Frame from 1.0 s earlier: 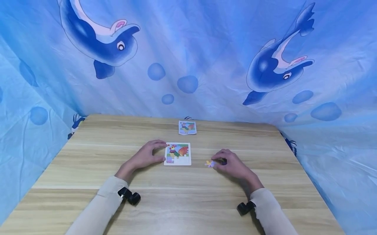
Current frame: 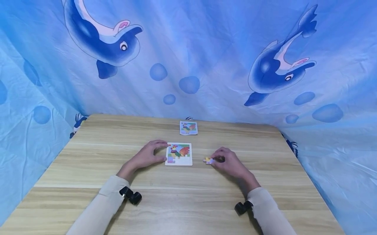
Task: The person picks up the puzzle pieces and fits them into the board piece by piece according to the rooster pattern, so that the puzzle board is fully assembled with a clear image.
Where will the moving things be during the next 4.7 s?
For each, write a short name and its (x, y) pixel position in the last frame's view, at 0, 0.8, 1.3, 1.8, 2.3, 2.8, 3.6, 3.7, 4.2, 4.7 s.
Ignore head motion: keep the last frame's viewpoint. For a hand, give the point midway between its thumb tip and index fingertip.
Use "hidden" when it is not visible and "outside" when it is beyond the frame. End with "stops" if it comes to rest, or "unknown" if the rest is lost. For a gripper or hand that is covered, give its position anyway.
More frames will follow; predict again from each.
yellow and purple puzzle piece: (209, 161) (182, 160) (179, 160) stops
right hand: (208, 162) (181, 161) (177, 162) (176, 160) (173, 161) (175, 161) (222, 164) (224, 165) stops

